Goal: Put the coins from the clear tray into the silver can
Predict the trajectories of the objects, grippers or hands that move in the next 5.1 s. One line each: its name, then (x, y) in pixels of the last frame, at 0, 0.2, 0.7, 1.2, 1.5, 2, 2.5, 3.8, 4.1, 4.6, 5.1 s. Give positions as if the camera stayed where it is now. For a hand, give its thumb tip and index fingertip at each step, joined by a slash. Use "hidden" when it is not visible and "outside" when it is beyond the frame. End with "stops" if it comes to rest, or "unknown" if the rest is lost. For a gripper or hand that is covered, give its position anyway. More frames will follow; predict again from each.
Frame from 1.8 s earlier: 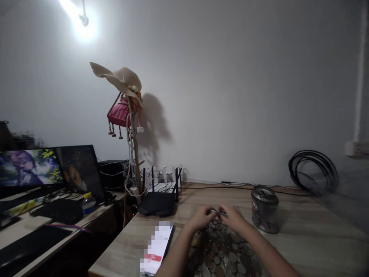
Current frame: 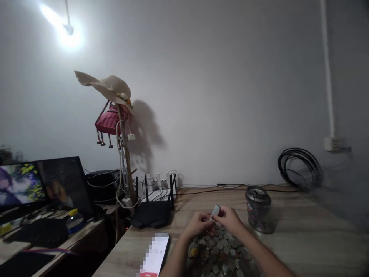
silver can: (259, 209) (259, 209) (259, 209) (257, 209) (256, 211) (260, 225) (260, 221) stops
blue and white banknote: (214, 212) (236, 187) (255, 184) hidden hidden hidden hidden hidden hidden hidden hidden
left hand: (215, 221)/(214, 226) (215, 218)/(213, 228) (211, 216)/(211, 224) (208, 216)/(209, 223) (207, 215)/(209, 223) (206, 216)/(208, 221) (200, 235)/(203, 226) (210, 224)/(212, 219) (210, 219)/(209, 222) (205, 215)/(204, 207) (208, 215)/(207, 216)
right hand: (214, 213)/(214, 214) (233, 188)/(235, 191) (257, 188)/(257, 188) (248, 194)/(253, 185) (249, 199)/(252, 189) (259, 210)/(256, 199) (209, 221)/(204, 220) (210, 216)/(205, 202) (211, 216)/(210, 216) (212, 216)/(206, 205) (211, 221)/(204, 212)

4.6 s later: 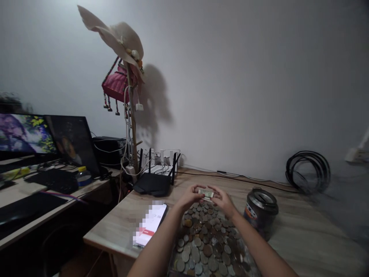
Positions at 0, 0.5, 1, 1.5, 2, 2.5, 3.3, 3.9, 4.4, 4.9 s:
pale green banknote: (206, 194) (210, 199) (259, 186) (261, 192) hidden hidden hidden hidden hidden hidden
left hand: (205, 196)/(205, 189) (208, 197)/(206, 197) (208, 193)/(208, 191) (200, 189)/(202, 191) (197, 189)/(200, 191) (196, 189)/(200, 191) (200, 204)/(203, 198) (202, 204)/(201, 206) (208, 204)/(208, 197) (204, 194)/(208, 200)
right hand: (211, 199)/(207, 188) (210, 202)/(204, 194) (260, 183)/(258, 183) (266, 194)/(263, 196) (257, 184)/(260, 188) (264, 195)/(264, 195) (218, 192)/(217, 194) (213, 202)/(213, 205) (211, 200)/(208, 197) (213, 201)/(208, 199)

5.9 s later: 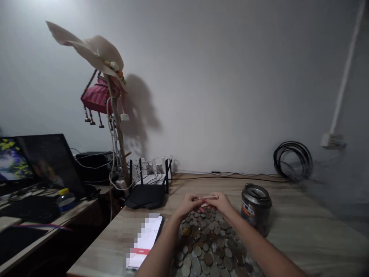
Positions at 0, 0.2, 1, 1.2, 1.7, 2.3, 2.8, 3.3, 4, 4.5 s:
reddish banknote: (206, 199) (212, 190) (247, 189) (257, 189) (256, 191) hidden hidden hidden hidden hidden
handful of mixed coins: hidden hidden hidden hidden hidden hidden hidden hidden (226, 254) (194, 202)
left hand: (205, 201)/(205, 205) (206, 202)/(206, 207) (205, 205)/(204, 209) (201, 200)/(202, 204) (196, 197)/(199, 200) (195, 197)/(199, 200) (198, 205)/(200, 208) (200, 208)/(201, 209) (201, 208)/(202, 210) (195, 192)/(202, 197)
right hand: (204, 201)/(206, 203) (214, 189)/(215, 191) unknown

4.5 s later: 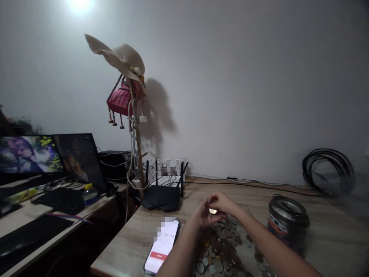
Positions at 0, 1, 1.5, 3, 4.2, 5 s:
silver can: (287, 224) (287, 224) (287, 224) (287, 224) (287, 224) (274, 215)
handful of mixed coins: (213, 211) (215, 220) (212, 222) (214, 218) (217, 224) (219, 221)
left hand: (213, 199)/(221, 205) (218, 213)/(220, 215) (219, 212)/(221, 216) (217, 210)/(220, 210) (228, 220)/(229, 222) (224, 213)/(226, 216)
right hand: (210, 207)/(208, 207) (216, 212)/(213, 213) (221, 209)/(218, 209) (249, 193)/(251, 178) (234, 211)/(231, 211) (259, 194)/(268, 184)

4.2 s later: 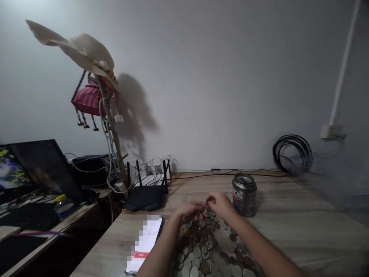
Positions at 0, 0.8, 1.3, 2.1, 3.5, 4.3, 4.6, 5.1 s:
silver can: (244, 195) (243, 197) (250, 203) stops
left hand: (206, 208)/(208, 209) (203, 202)/(206, 204) (203, 201)/(206, 204) (202, 205)/(207, 203) (203, 201)/(207, 206) (202, 205)/(205, 204) (201, 200)/(204, 201) (201, 197)/(210, 205)
right hand: (211, 199)/(209, 199) (233, 180)/(242, 170) (241, 191)/(241, 176) (205, 207)/(204, 204) (202, 212)/(205, 213) (250, 180)/(248, 180) (248, 180)/(246, 180) (203, 217)/(202, 213)

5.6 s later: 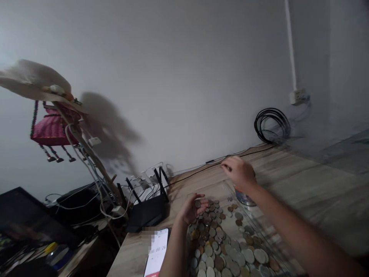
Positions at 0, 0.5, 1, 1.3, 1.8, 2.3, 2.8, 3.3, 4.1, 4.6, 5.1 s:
small bunch of coins: hidden hidden hidden hidden hidden hidden hidden (212, 225) (211, 239) (206, 218) (199, 210)
left hand: (198, 194)/(204, 197) (197, 194)/(204, 196) (192, 190)/(206, 190) (194, 190)/(209, 192) (194, 190)/(204, 195) (188, 191)/(193, 192) (193, 193)/(197, 194) (200, 196)/(207, 203) (192, 194)/(194, 197) (203, 199)/(209, 210) (202, 199)/(207, 205)
right hand: (223, 168)/(222, 169) (233, 162)/(233, 163) (204, 214)/(201, 212) (208, 195)/(208, 196) (238, 166)/(237, 167) (206, 205)/(203, 198) (226, 247)/(205, 226) (217, 234)/(214, 232) (223, 257)/(207, 247) (210, 227)/(206, 225) (203, 204)/(202, 205)

